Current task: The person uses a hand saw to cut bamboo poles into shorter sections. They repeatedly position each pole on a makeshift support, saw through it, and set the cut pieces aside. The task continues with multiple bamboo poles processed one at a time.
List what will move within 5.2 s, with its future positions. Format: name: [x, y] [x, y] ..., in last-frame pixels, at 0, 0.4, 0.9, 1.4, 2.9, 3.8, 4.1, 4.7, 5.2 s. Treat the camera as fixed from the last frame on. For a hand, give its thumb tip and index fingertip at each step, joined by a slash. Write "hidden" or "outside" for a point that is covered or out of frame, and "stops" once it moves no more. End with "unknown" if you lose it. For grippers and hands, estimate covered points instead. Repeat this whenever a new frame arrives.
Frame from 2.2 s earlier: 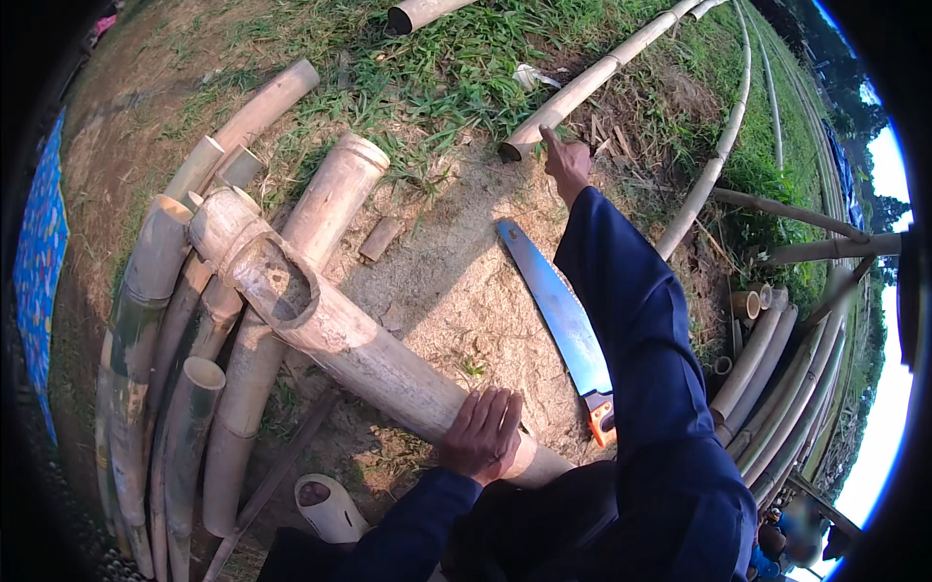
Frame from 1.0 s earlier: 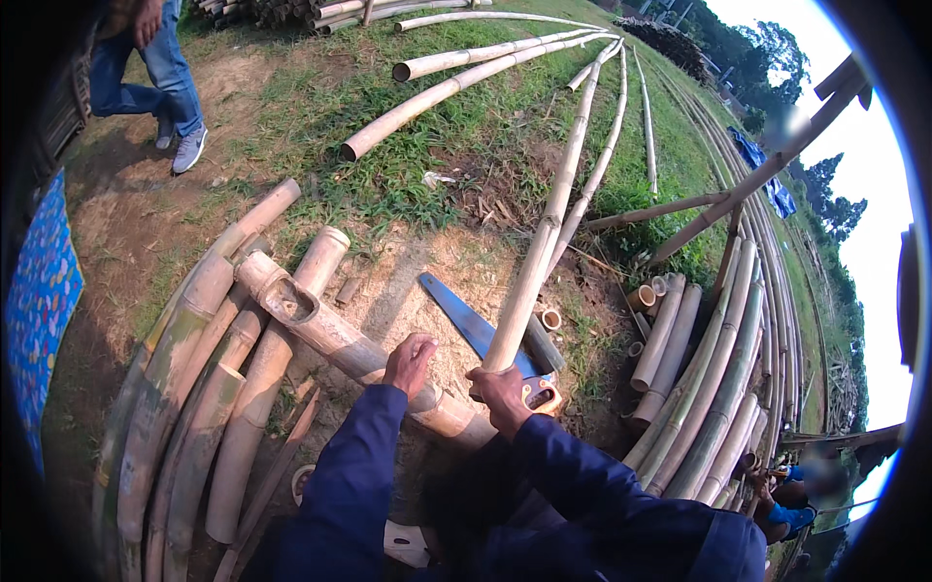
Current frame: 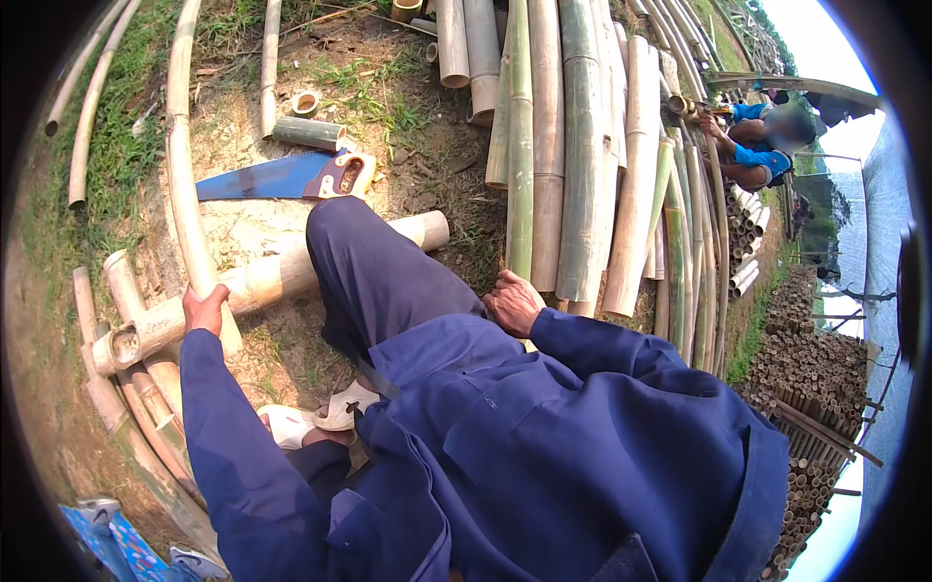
long bamboo pole: [179, 145] [184, 102] [175, 72] [56, 164] [75, 355] outside [231, 539] [170, 536] [170, 536]
thin split bamboo measuring stick: [262, 446] [262, 446] [262, 446] [262, 446] [262, 446] [262, 446] [262, 446] [262, 446] [299, 555]
slender green bamboo pole: [520, 145] [578, 114] [597, 100] [543, 27] [543, 27] hidden hidden hidden hidden
left hand: [221, 286]/[214, 281] [222, 280]/[216, 277] [208, 281]/[210, 284] [199, 356]/[199, 351] [236, 381]/[201, 393] [380, 563]/[360, 567] [363, 573]/[356, 571] [272, 436]/[265, 431] [239, 476]/[215, 463]
right hand: [495, 308]/[495, 304] [563, 334]/[562, 322] [588, 319]/[581, 287] [564, 283]/[558, 254] [346, 273]/[321, 242] [357, 235]/[321, 207] [315, 239]/[279, 209] [248, 419]/[213, 431] [206, 432]/[174, 458]

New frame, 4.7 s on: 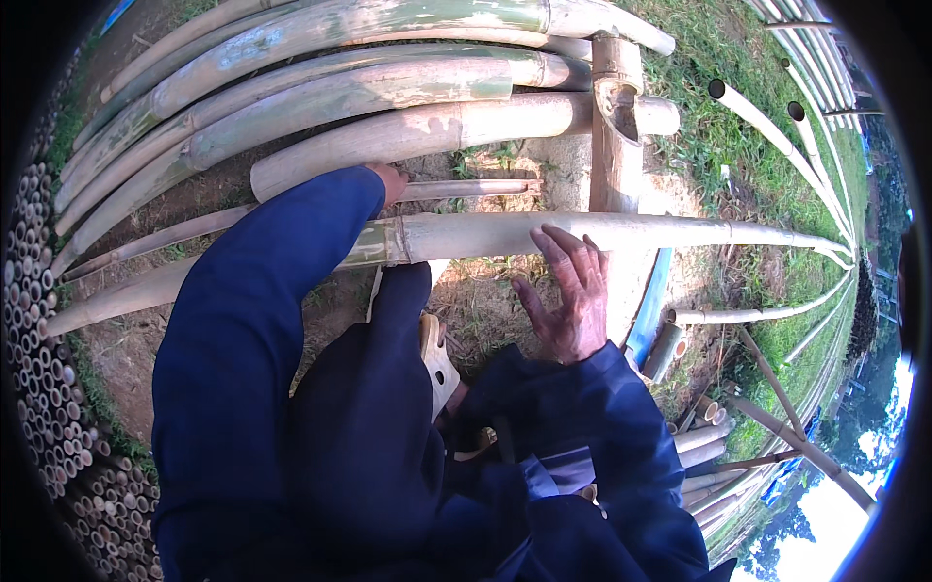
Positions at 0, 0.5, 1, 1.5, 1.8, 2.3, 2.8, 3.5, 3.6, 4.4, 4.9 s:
long bamboo pole: [626, 233] [626, 233] [626, 233] [626, 233] [626, 233] [626, 233] [626, 233] [612, 332] [619, 338] [648, 267] [696, 264]
thin split bamboo measuring stick: [415, 191] [221, 190] [197, 235] [230, 242] [244, 226] [405, 210] [268, 220] [213, 258] [214, 254] [276, 249] [419, 230]
left hand: [385, 195]/[391, 184] [390, 158]/[428, 130] [317, 270]/[289, 209] [343, 294]/[298, 247] [400, 276]/[352, 222] [393, 275]/[392, 192] [391, 252]/[383, 223] [212, 292]/[211, 258] [214, 291]/[212, 255] [208, 291]/[197, 238] [402, 270]/[406, 188]
right hand: [521, 282]/[539, 228] [544, 215]/[556, 139] [601, 244]/[602, 240] [687, 269]/[695, 255] [701, 265]/[714, 230] [650, 233]/[651, 205] [645, 246]/[655, 208] [488, 256]/[488, 208] [492, 250]/[490, 209] [473, 253]/[471, 211] [455, 258]/[447, 210]

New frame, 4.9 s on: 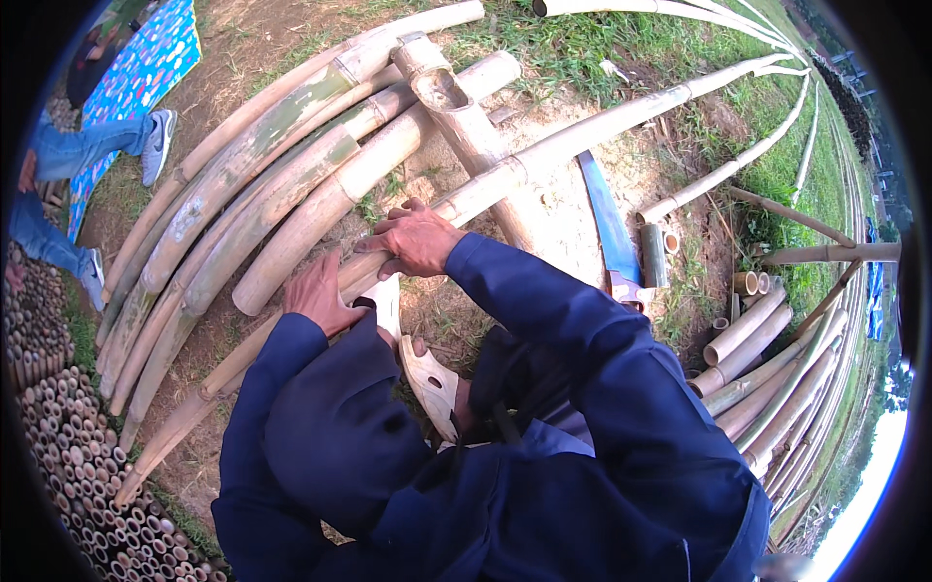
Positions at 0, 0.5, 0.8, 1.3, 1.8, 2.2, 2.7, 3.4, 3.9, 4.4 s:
long bamboo pole: [546, 154] [629, 144] [703, 132] [706, 133] [659, 154] [614, 164] [597, 172] [593, 172] [596, 174] [585, 184]
hand saw with orange handle: [612, 233] [612, 233] [612, 240] [624, 251] [627, 295] [556, 281] [549, 283] [529, 260] [498, 206] [496, 209]
thin split bamboo measuring stick: [349, 274] [370, 265] [380, 255] [380, 256] [364, 264] [365, 265] [365, 266] [364, 267] [362, 260] [382, 225]
left hand: [357, 309]/[329, 251] [363, 298]/[335, 270] [363, 292]/[332, 263] [355, 278]/[330, 246] [354, 294]/[328, 264] [361, 292]/[338, 265] [358, 289]/[338, 263] [360, 292]/[341, 262] [360, 283]/[331, 244] [382, 283]/[351, 255]
right hand: [385, 279]/[361, 250] [598, 253]/[603, 238] [622, 330]/[621, 312] [624, 312]/[629, 304] [654, 393]/[652, 382] [580, 358]/[587, 347] [567, 357]/[568, 340] [553, 336]/[553, 322] [524, 282]/[530, 281] [526, 289]/[528, 283]

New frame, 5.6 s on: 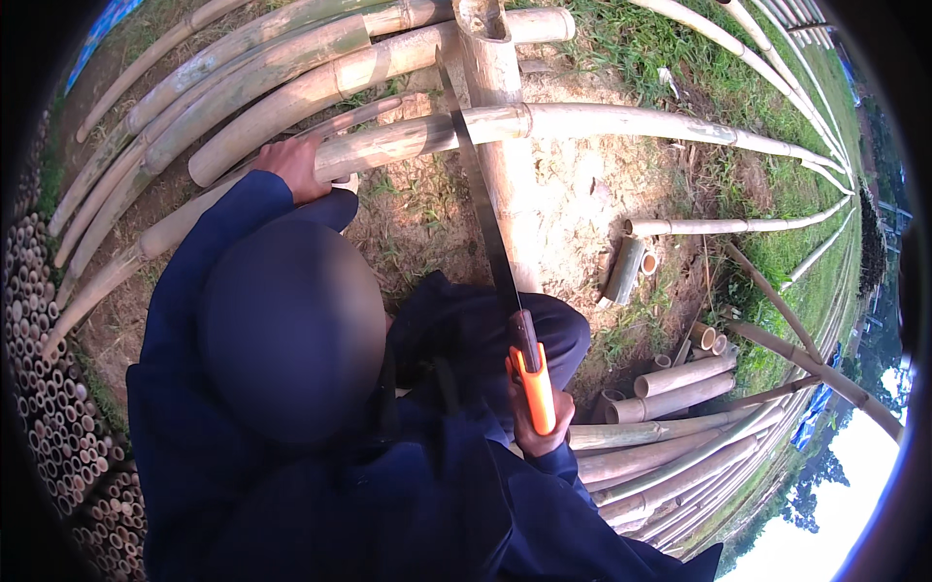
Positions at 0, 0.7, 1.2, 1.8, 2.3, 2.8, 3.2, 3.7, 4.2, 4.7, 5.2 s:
hand saw with orange handle: [502, 276] [485, 162] [495, 167] [493, 176] [497, 238] [504, 269] [500, 234] [504, 268] [508, 291] [510, 297] [499, 234]
left hand: [328, 187]/[312, 149] [337, 145]/[317, 137] [338, 141]/[322, 142] [341, 150]/[321, 142] [331, 139]/[312, 139] [333, 136]/[314, 141] [333, 131]/[315, 139] [329, 121]/[297, 139] [333, 114]/[307, 129] [331, 110]/[303, 122] [331, 109]/[309, 119]
right hand: [507, 371]/[512, 347] [478, 252]/[486, 243] [496, 277]/[497, 268] [492, 297]/[495, 290] [493, 330]/[499, 311] [503, 357]/[508, 333] [496, 332]/[500, 312] [505, 351]/[510, 326] [506, 372]/[513, 353] [508, 378]/[515, 350] [501, 313]/[508, 292]

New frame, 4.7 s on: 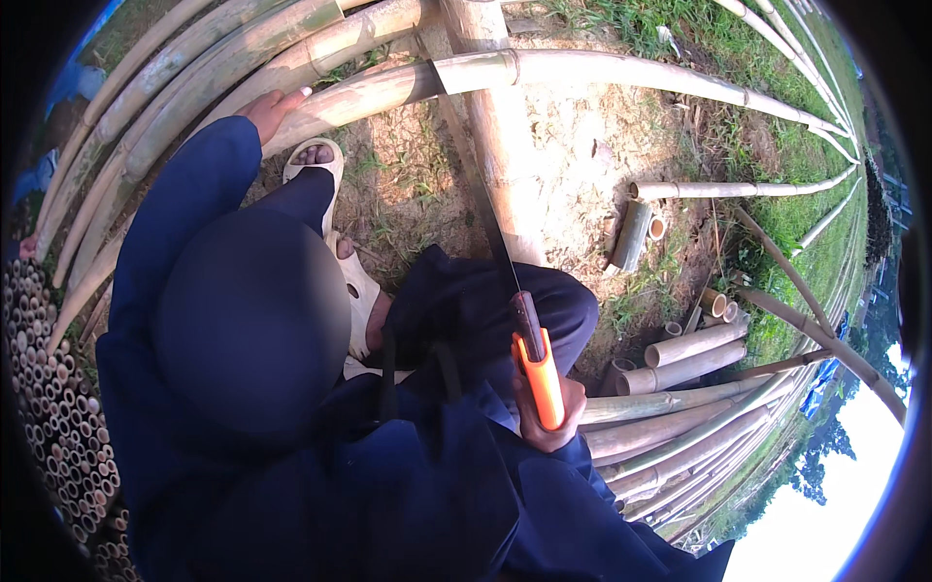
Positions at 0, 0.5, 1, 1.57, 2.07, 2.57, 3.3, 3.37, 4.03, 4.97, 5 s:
long bamboo pole: [568, 67] [567, 68] [581, 90] [580, 86] [586, 88] [575, 86] [580, 83] [575, 85] [587, 87] [578, 87] [592, 96]
hand saw with orange handle: [510, 274] [494, 205] [483, 164] [469, 125] [461, 106] [502, 251] [477, 179] [491, 218] [469, 135] [446, 109] [459, 103]
left hand: [309, 89]/[283, 105] [310, 88]/[290, 101] [323, 125]/[298, 142] [316, 111]/[292, 134] [322, 127]/[296, 119] [320, 132]/[288, 130] [315, 132]/[286, 128] [316, 135]/[288, 130] [323, 132]/[293, 127] [328, 159]/[301, 128] [327, 161]/[302, 127]
right hand: [511, 361]/[518, 331] [500, 292]/[508, 268] [500, 272]/[505, 263] [479, 229]/[488, 237] [470, 190]/[478, 199] [514, 346]/[520, 314] [476, 219]/[481, 203] [484, 226]/[486, 207] [477, 237]/[483, 227] [450, 201]/[459, 203] [453, 202]/[461, 205]

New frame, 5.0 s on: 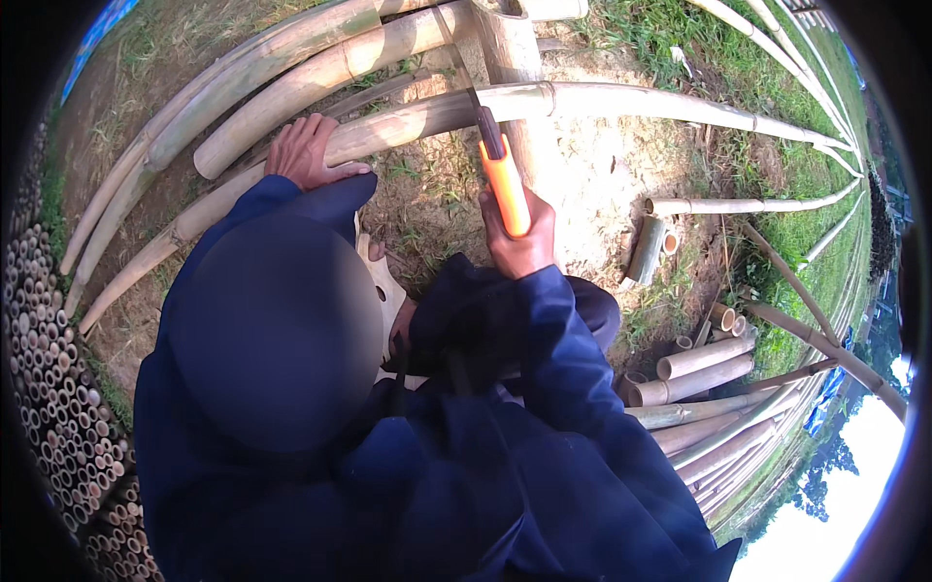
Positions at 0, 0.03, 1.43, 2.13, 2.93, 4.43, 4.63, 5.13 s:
long bamboo pole: [597, 99] [610, 108] [610, 94] [667, 83] stops
hand saw with orange handle: [481, 113] [494, 109] [506, 144] [646, 313] [587, 208] stops
thin split bamboo measuring stick: [349, 105] [349, 105] [349, 105] [349, 105] [349, 105] [349, 105] [349, 105] [240, 167]
cut bamboo section: hidden hidden hidden [245, 193] [240, 216] [221, 133] [218, 138] [260, 99]
left hand: [359, 158]/[332, 126] [358, 160]/[334, 126] [344, 159]/[326, 125] [345, 165]/[327, 133] [306, 171]/[282, 147] [162, 157]/[180, 150] [199, 168]/[207, 164] [305, 155]/[301, 128]
right hand: [483, 201]/[490, 204] [486, 202]/[493, 205] [508, 248]/[512, 232] [621, 349]/[631, 344] [433, 176]/[422, 143] [453, 28]/outside [424, 31]/[407, 2] [408, 137]/[407, 113]

